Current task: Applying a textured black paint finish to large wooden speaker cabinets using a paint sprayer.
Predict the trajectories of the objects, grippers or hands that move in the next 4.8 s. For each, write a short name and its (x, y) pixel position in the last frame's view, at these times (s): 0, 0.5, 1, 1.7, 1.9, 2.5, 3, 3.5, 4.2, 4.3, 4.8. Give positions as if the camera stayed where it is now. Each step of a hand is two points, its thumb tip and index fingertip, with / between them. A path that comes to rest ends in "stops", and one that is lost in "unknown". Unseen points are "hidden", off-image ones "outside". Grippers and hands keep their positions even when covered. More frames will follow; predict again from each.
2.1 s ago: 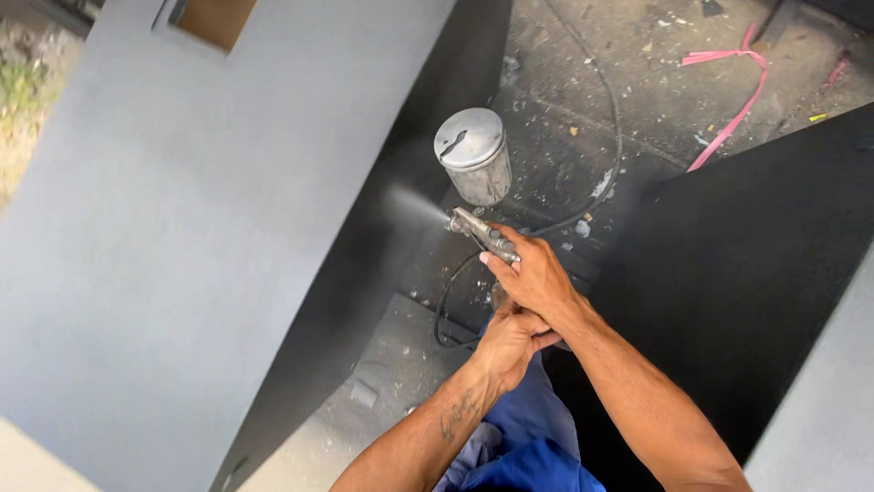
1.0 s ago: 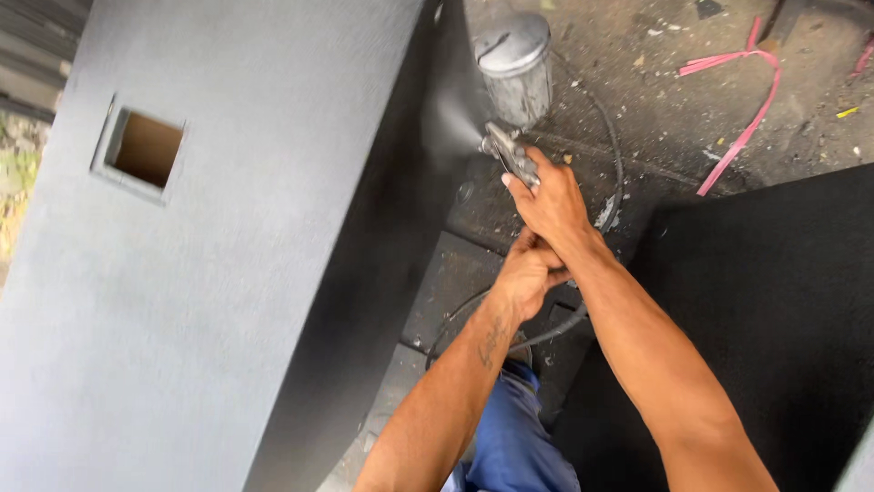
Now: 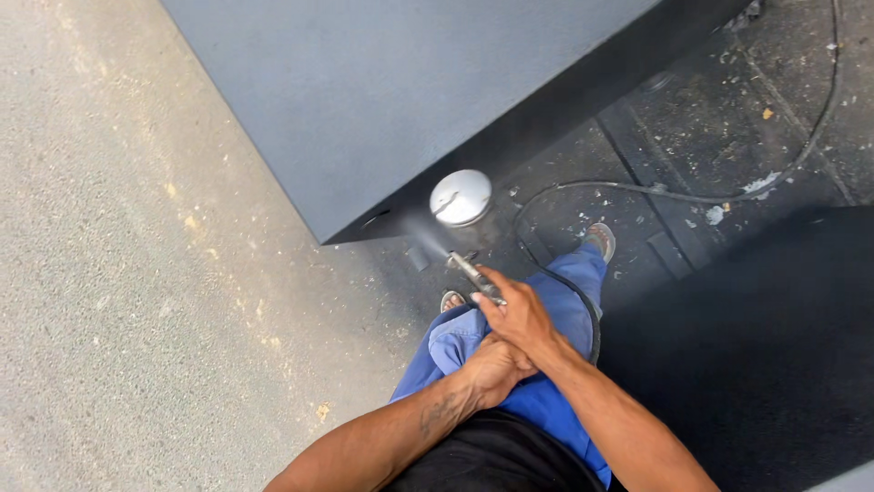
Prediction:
metal paint spray gun with cup: (464, 262) (459, 264) (660, 158) outside outside (821, 59) (613, 183) (463, 266) (550, 205) (587, 183) (777, 76)
black air hose: (560, 186) (599, 183) (728, 161) outside outside (713, 123) (686, 161) (568, 182) (633, 171) (665, 169) (788, 170)
left hand: (530, 369)/(541, 340) (512, 358)/(524, 336) (669, 274)/(659, 251) (836, 133)/(830, 118) (847, 112)/(852, 89) (787, 191)/(790, 164) (633, 293)/(629, 261) (509, 353)/(506, 326) (554, 304)/(552, 282) (580, 287)/(579, 265) (712, 196)/(706, 173)
right hand: (478, 297)/(478, 266) (469, 290)/(467, 261) (659, 191)/(665, 164) outside outside (806, 92)/(823, 69) (613, 212)/(621, 188) (473, 290)/(470, 266) (551, 231)/(557, 208) (588, 210)/(595, 189) (761, 107)/(777, 90)

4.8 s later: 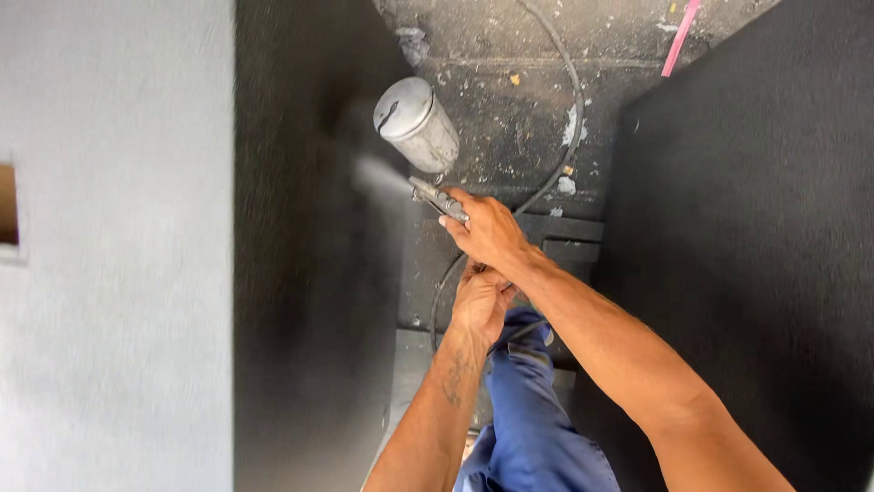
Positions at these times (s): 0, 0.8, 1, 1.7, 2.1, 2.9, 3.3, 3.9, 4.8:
metal paint spray gun with cup: (430, 191) (436, 52) (441, 137) (412, 414) outside (411, 372) (420, 238) (439, 76) (423, 280)
black air hose: (539, 194) (557, 123) (539, 152) (444, 291) (420, 376) (444, 289) (498, 216) (541, 141) (464, 243)
left hand: (508, 281)/(491, 247) (504, 150)/(490, 132) (518, 212)/(502, 197) (512, 460)/(498, 425) outside (473, 444)/(467, 412) (485, 312)/(482, 288) (484, 175)/(481, 154) (482, 358)/(476, 330)
right hand: (448, 223)/(444, 196) (442, 84)/(442, 55) (449, 164)/(446, 139) (427, 441)/(424, 415) outside (421, 394)/(420, 370) (431, 258)/(430, 240) (439, 101)/(446, 82) (430, 305)/(433, 285)

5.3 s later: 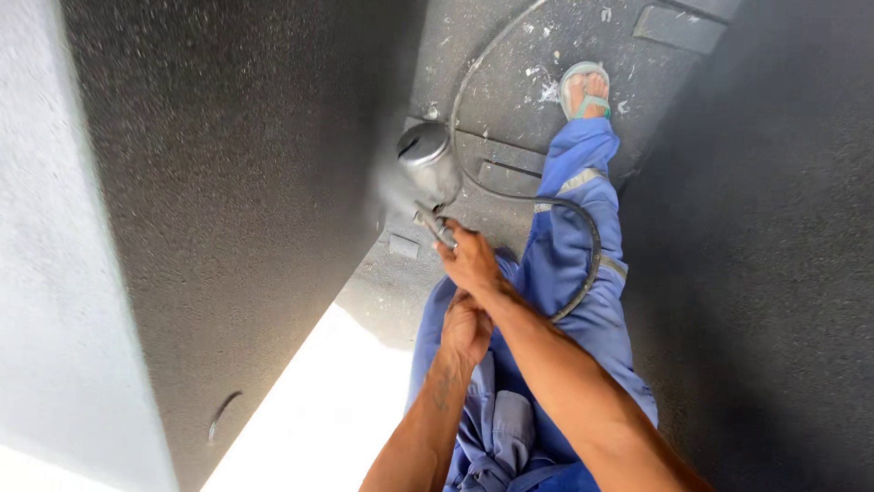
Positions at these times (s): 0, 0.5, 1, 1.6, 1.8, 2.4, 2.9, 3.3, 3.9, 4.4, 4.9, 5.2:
metal paint spray gun with cup: (433, 219) (406, 249) (453, 104) outside outside outside (485, 16) (421, 234) (409, 223) outside outside outside
black air hose: (471, 179) (486, 192) (567, 188) outside outside outside outside (472, 180) (471, 176) outside outside outside
left hand: (488, 305)/(483, 274) (456, 311)/(452, 293) (478, 214)/(477, 193) outside outside outside (580, 140)/(563, 116) (513, 291)/(503, 269) (506, 288)/(494, 261) (595, 58)/(582, 27) outside outside
right hand: (443, 247)/(443, 228) (414, 268)/(414, 254) (450, 131)/(460, 111) outside outside outside (499, 56)/(500, 21) (434, 254)/(432, 231) (429, 244)/(426, 220) outside outside outside

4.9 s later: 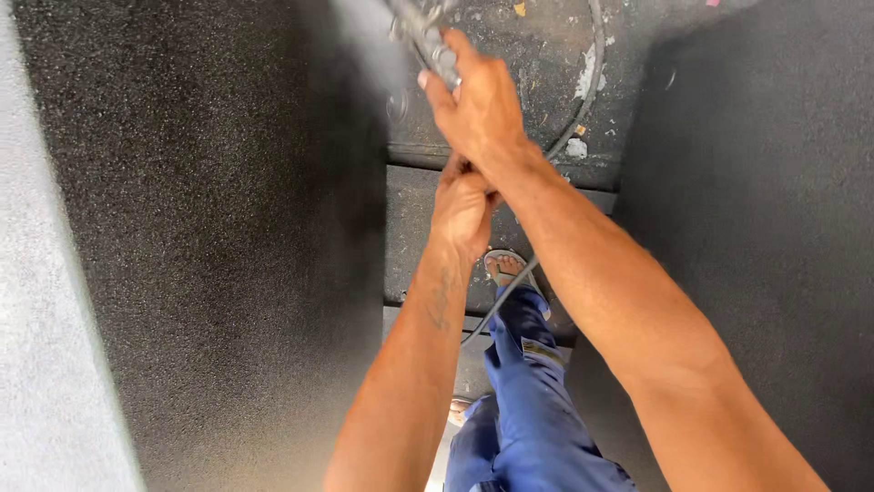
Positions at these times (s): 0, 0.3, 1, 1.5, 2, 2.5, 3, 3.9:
metal paint spray gun with cup: (423, 31) (422, 78) (392, 486) outside (399, 349) (410, 25) (404, 70) outside
black air hose: (567, 134) (413, 268) (413, 322) (379, 394) (490, 267) (601, 104) (562, 339) (359, 479)
left hand: (501, 186)/(490, 153) (521, 222)/(500, 199) outside/(502, 454) outside (517, 419)/(500, 359) (518, 207)/(506, 144) (536, 281)/(531, 215) outside
right hand: (424, 77)/(431, 37) (425, 121)/(428, 78) outside/(406, 487) outside (422, 387)/(421, 344) (422, 90)/(423, 39) (416, 142)/(422, 90) outside

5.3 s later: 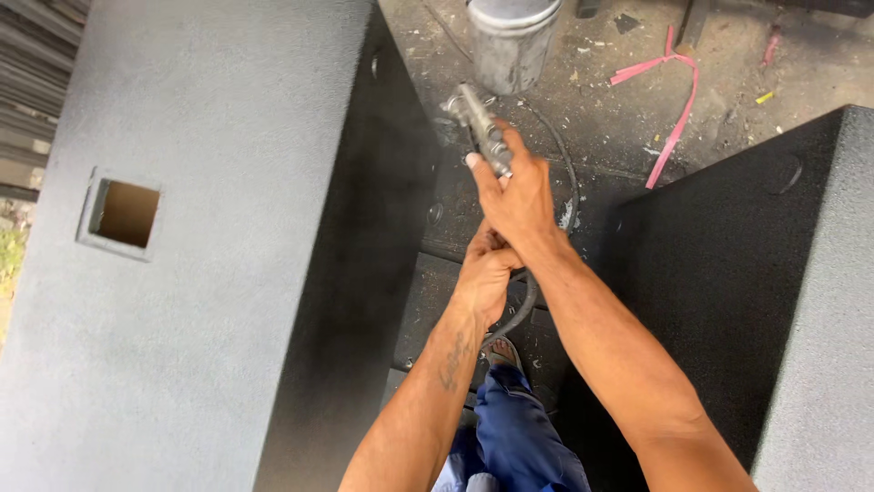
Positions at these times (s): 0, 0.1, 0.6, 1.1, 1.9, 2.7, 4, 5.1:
metal paint spray gun with cup: (478, 115) (473, 114) (358, 449) (525, 438) outside hidden hidden hidden
black air hose: (530, 294) (536, 299) (483, 402) outside outside (706, 459) hidden hidden
left hand: (519, 272)/(516, 220) (528, 273)/(519, 214) outside/(461, 486) outside outside outside outside outside
right hand: (475, 159)/(487, 129) (466, 162)/(480, 128) outside/(378, 437) outside/(505, 454) outside outside unknown

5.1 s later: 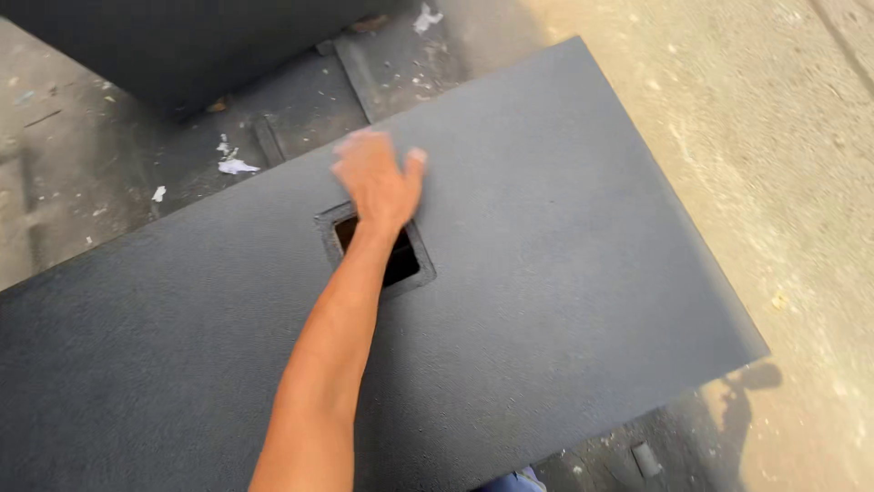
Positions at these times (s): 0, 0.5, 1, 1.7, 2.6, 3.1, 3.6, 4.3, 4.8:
metal paint spray gun with cup: hidden hidden hidden hidden (861, 79) (758, 37) (592, 76) (93, 291) outside
black air hose: hidden hidden hidden hidden (730, 441) (693, 409) (637, 436) outside outside
left hand: (415, 155)/(379, 129) (607, 235)/(569, 191) (567, 225)/(557, 206) (688, 415)/(728, 373) (802, 272)/(807, 267) (731, 207)/(758, 218) (616, 250)/(644, 251) (196, 444)/(252, 422) outside

